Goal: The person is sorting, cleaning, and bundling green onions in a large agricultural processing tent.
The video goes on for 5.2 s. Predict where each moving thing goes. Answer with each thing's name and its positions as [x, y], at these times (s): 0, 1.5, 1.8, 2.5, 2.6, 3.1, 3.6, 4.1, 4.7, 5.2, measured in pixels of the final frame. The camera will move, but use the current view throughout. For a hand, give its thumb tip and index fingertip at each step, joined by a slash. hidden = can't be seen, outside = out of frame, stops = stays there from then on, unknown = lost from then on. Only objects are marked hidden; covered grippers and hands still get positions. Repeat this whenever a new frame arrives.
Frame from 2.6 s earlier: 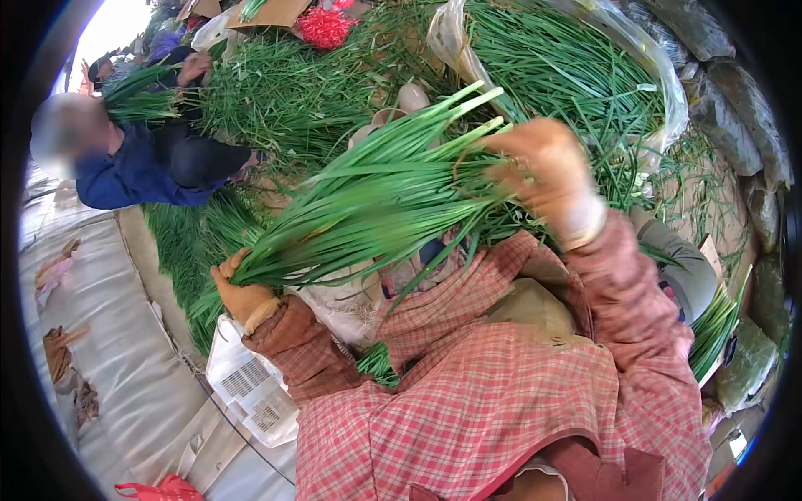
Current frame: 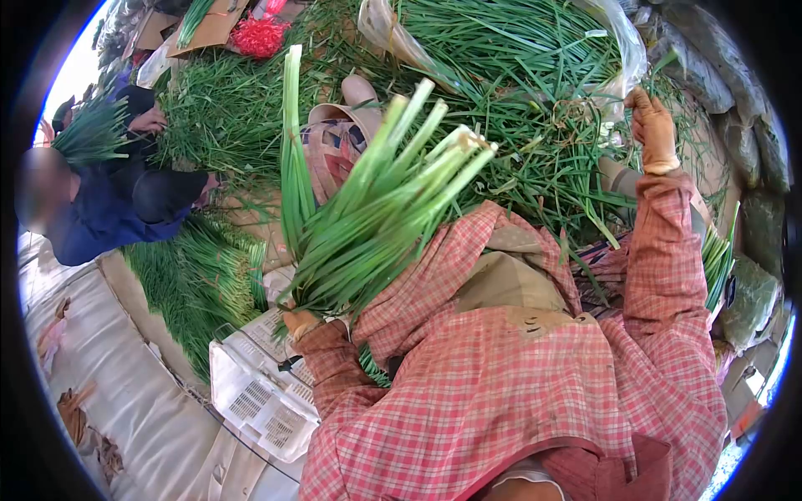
bunch of green onions: hidden [356, 238] [364, 235] [372, 231] [370, 231] [363, 240] [366, 232] [369, 225] [349, 244] [291, 274]
right hand: [626, 101]/[613, 98] [433, 219]/[427, 202] [598, 134]/[595, 116] [473, 313]/[480, 311] [560, 366]/[552, 368] [442, 261]/[444, 254] [449, 164]/[461, 177] [605, 117]/[612, 105] [578, 142]/[581, 137] [389, 181]/[380, 160]

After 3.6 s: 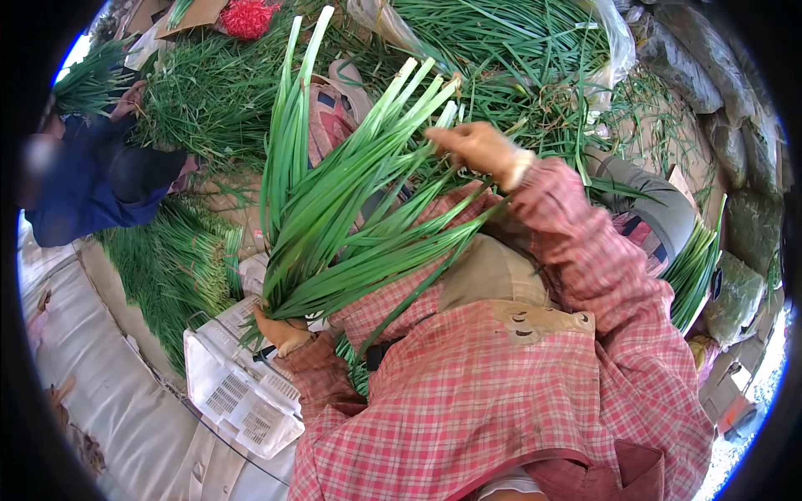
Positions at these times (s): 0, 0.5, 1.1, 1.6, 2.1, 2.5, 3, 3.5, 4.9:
bunch of green onions: [345, 207] [347, 205] [326, 219] [261, 241] [277, 208] [268, 205] [320, 192] [332, 187] [312, 193]
left hand: [253, 300]/[265, 284] [257, 300]/[273, 284] [211, 314]/[230, 317] [129, 330]/[153, 329] [142, 269]/[163, 270] [142, 263]/[162, 265] [196, 259]/[193, 259] [218, 263]/[214, 260] [202, 290]/[222, 300]
right hand: [434, 134]/[446, 150] [594, 99]/[601, 88] [565, 124]/[568, 119] [370, 147]/[362, 125] [375, 41]/[379, 21] [321, 196]/[308, 181] [621, 67]/[615, 66] [423, 59]/[415, 52] [363, 61]/[377, 55]

